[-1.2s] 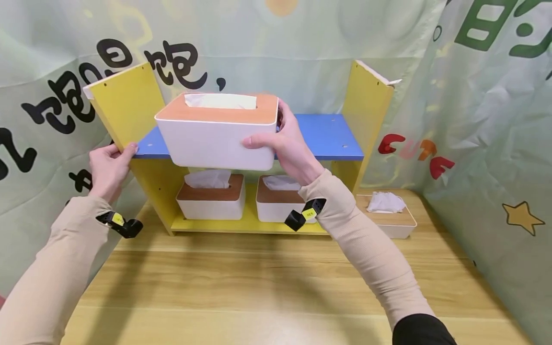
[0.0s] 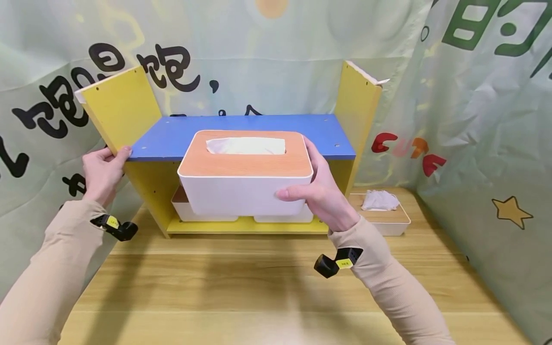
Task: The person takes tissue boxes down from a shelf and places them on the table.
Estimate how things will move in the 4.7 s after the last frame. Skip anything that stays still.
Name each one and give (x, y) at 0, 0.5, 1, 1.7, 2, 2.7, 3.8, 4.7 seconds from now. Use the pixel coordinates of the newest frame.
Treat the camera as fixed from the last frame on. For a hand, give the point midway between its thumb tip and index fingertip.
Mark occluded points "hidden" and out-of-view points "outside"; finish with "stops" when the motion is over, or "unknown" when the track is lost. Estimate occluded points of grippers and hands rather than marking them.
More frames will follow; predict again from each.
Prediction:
white tissue box with wooden lid: (247, 172) (259, 188) (277, 203) (307, 225) (317, 230) (342, 240) (383, 252) (399, 252)
right hand: (287, 161) (297, 177) (312, 193) (338, 216) (347, 223) (373, 234) (414, 246) (433, 247)

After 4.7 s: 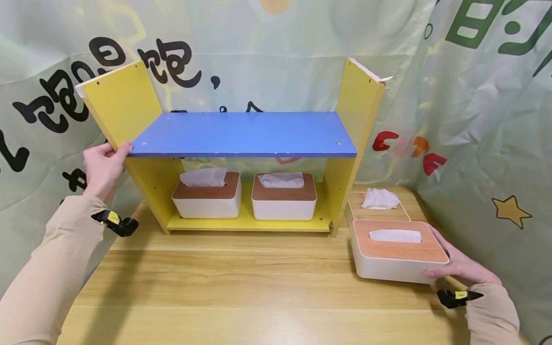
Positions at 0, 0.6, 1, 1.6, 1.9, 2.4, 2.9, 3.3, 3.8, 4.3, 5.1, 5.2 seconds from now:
right hand: (433, 246) (433, 248) (433, 250) (435, 248) (432, 240) (433, 236) stops

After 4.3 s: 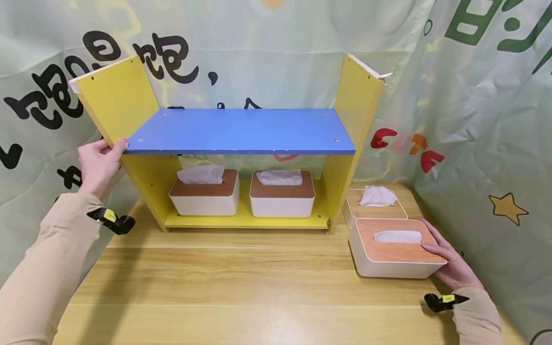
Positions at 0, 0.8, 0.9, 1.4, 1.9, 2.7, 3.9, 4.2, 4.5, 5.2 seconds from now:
right hand: (430, 232) (431, 231) (432, 231) (437, 232) (441, 224) (431, 212) (357, 212) (341, 212) (330, 213) (318, 207)

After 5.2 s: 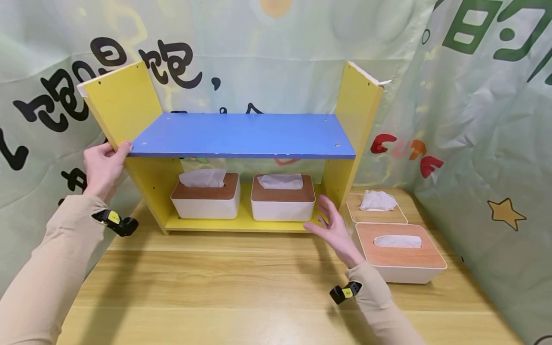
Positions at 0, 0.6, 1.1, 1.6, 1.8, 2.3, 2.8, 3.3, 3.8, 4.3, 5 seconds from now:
right hand: (318, 210) (314, 201) (310, 197) stops

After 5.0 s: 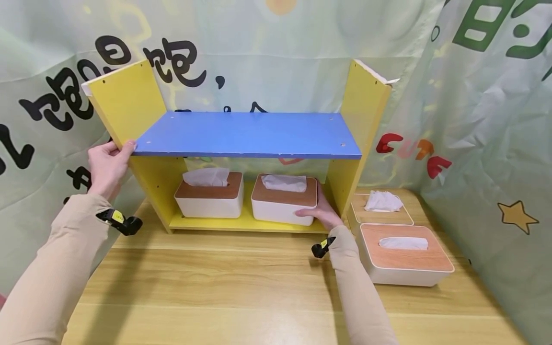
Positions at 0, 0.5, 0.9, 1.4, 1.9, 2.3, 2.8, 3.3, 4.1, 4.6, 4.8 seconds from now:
white tissue box with wooden lid: (285, 199) (283, 199) (283, 199) (283, 200) (282, 201) (282, 203) (283, 206) (286, 211) (290, 227) (294, 237) (296, 239)
right hand: (313, 194) (312, 194) (311, 192) (311, 192) (310, 195) (311, 196) (313, 200) (315, 206) (321, 223) (324, 233) (326, 235)

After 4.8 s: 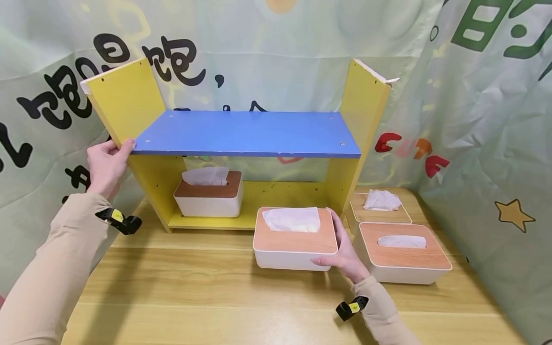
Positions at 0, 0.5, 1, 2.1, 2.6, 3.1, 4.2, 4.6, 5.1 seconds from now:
white tissue box with wooden lid: (295, 238) (298, 243) (300, 247) (299, 249) (302, 249) stops
right hand: (325, 234) (327, 239) (329, 243) (329, 245) (331, 246) stops

